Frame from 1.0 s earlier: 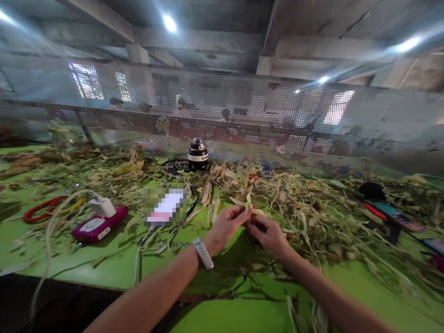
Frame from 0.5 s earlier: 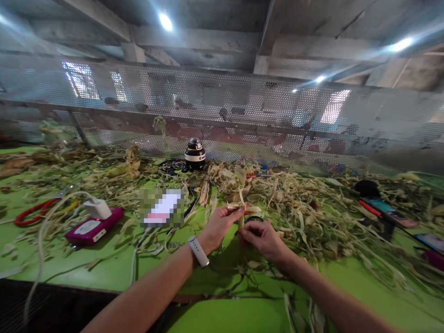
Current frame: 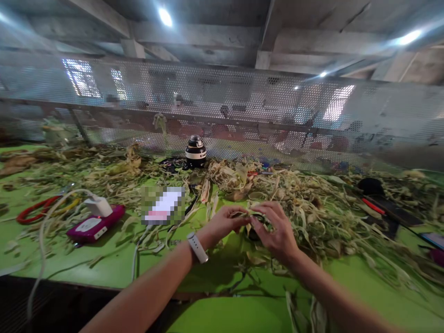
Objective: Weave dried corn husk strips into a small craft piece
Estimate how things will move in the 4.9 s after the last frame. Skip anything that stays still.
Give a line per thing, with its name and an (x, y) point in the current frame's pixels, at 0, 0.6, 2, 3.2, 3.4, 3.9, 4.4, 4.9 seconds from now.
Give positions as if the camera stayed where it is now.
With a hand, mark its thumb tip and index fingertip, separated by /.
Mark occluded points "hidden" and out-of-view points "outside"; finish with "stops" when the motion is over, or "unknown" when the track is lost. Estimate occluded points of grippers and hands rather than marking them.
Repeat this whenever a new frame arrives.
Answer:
small woven corn husk piece: (248, 214) (250, 219) (254, 221) (244, 206) (248, 209) (244, 209) (250, 208) (249, 213)
left hand: (254, 220)/(251, 217) (256, 224)/(256, 226) (256, 224)/(253, 228) (246, 207)/(243, 203) (251, 211)/(247, 206) (249, 210)/(245, 205) (251, 213)/(250, 200) (250, 213)/(245, 210)
right hand: (253, 221)/(249, 214) (252, 216)/(253, 219) (257, 208)/(261, 220) (250, 221)/(250, 225) (243, 222)/(242, 224) (241, 227)/(247, 236) (256, 212)/(260, 224) (255, 212)/(255, 220)

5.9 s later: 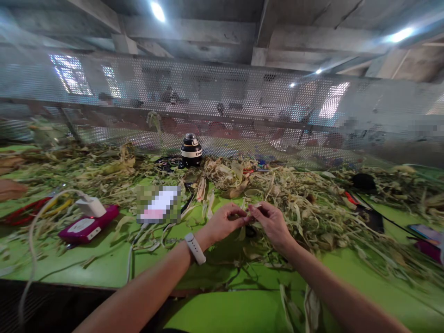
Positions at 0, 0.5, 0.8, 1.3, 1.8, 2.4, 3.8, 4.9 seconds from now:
small woven corn husk piece: (248, 214) (247, 216) (246, 214) (247, 219) (242, 207) (240, 201) stops
left hand: (252, 220)/(248, 220) (251, 226)/(251, 229) (249, 215)/(249, 218) (251, 224)/(245, 227) (244, 207)/(243, 205) (241, 203)/(239, 201) (240, 209)/(243, 204) (241, 205)/(238, 201)
right hand: (250, 208)/(252, 217) (250, 207)/(254, 215) (251, 206)/(257, 221) (250, 207)/(256, 219) (247, 211)/(251, 222) (249, 207)/(253, 221) (247, 211)/(247, 212) (249, 207)/(250, 205)

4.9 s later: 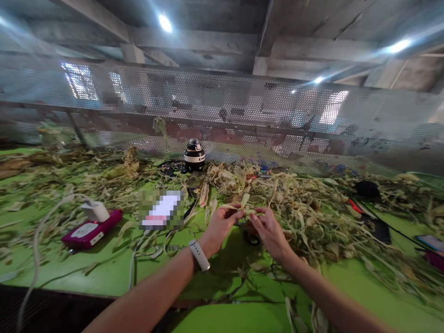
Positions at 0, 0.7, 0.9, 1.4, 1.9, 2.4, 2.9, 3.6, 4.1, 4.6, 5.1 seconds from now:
small woven corn husk piece: (245, 210) (243, 213) (245, 213) (243, 214) (246, 214) (244, 216) (248, 215) (247, 215) (249, 214) (244, 213) (251, 219)
left hand: (245, 212)/(241, 208) (242, 217)/(244, 213) (244, 220)/(248, 214) (241, 215)/(246, 215) (242, 217)/(249, 222) (251, 225)/(248, 219) (246, 220)/(246, 210) (250, 214)/(248, 216) (251, 216)/(249, 213) (245, 212)/(242, 211) (253, 223)/(253, 218)
right hand: (252, 215)/(254, 212) (249, 222)/(248, 223) (248, 223)/(247, 224) (250, 222)/(250, 225) (254, 220)/(251, 222) (249, 222)/(249, 225) (251, 219)/(252, 225) (249, 219)/(249, 223) (250, 215)/(253, 220) (248, 231)/(240, 226) (254, 213)/(256, 220)

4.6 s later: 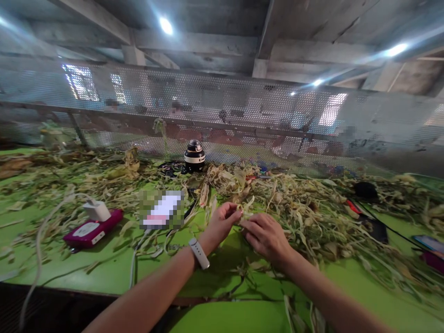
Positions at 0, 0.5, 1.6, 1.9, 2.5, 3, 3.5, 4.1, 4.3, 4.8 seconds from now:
small woven corn husk piece: (243, 213) (250, 218) (250, 211) (252, 217) (249, 214) (250, 216) (250, 217) (249, 213) (248, 208) (251, 209)
left hand: (245, 211)/(242, 211) (252, 222)/(253, 218) (243, 213)/(241, 212) (249, 222)/(248, 221) (252, 222)/(242, 216) (254, 224)/(246, 219) (251, 224)/(247, 219) (250, 220)/(245, 216) (247, 213)/(238, 210) (244, 211)/(236, 207)
right hand: (248, 231)/(240, 226) (254, 213)/(255, 220) (261, 215)/(257, 208) (258, 218)/(254, 218) (253, 221)/(251, 228) (255, 221)/(253, 229) (255, 220)/(253, 227) (254, 220)/(251, 222) (265, 209)/(259, 205) (260, 213)/(258, 211)

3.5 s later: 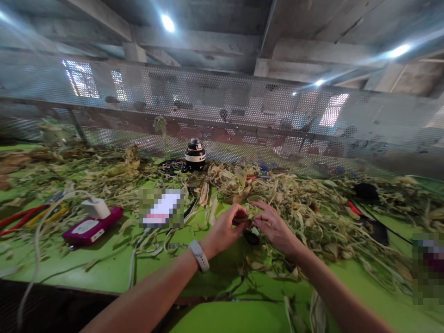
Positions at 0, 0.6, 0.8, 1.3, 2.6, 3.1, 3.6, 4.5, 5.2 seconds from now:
left hand: (251, 224)/(247, 218) (250, 220)/(245, 216) (247, 213)/(238, 209) (245, 211)/(236, 207) (253, 223)/(245, 217) (253, 226)/(249, 222) (252, 223)/(245, 218) (252, 224)/(248, 219) (252, 220)/(244, 216)
right hand: (255, 220)/(253, 227) (255, 220)/(251, 222) (265, 209)/(259, 205) (261, 213)/(258, 211) (253, 225)/(253, 229) (254, 224)/(255, 226) (254, 223)/(251, 222) (254, 222)/(260, 215) (256, 222)/(249, 217)

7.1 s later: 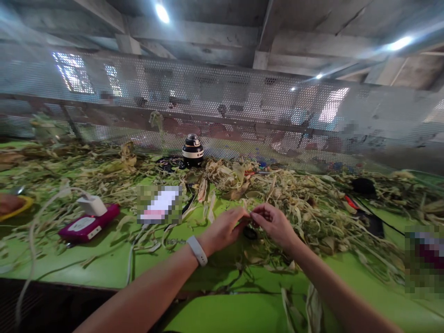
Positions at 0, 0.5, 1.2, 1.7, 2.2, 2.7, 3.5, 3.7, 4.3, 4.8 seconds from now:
small woven corn husk piece: (250, 216) (251, 217) (252, 221) (252, 221) (251, 220) (246, 210) (243, 204) (244, 204) (242, 206) (241, 205)
left hand: (247, 224)/(252, 221) (247, 229)/(252, 230) (256, 227)/(256, 231) (254, 229)/(252, 233) (254, 226)/(253, 231) (251, 214)/(247, 218) (246, 210)/(244, 208) (248, 209)/(246, 205) (246, 206)/(244, 206) (245, 204)/(244, 206)
right hand: (252, 215)/(253, 215) (253, 217)/(255, 220) (251, 214)/(255, 217) (257, 208)/(255, 212) (254, 210)/(257, 217) (254, 210)/(260, 226) (255, 213)/(257, 223) (241, 220)/(241, 224) (240, 221)/(246, 228) (237, 226)/(245, 233)

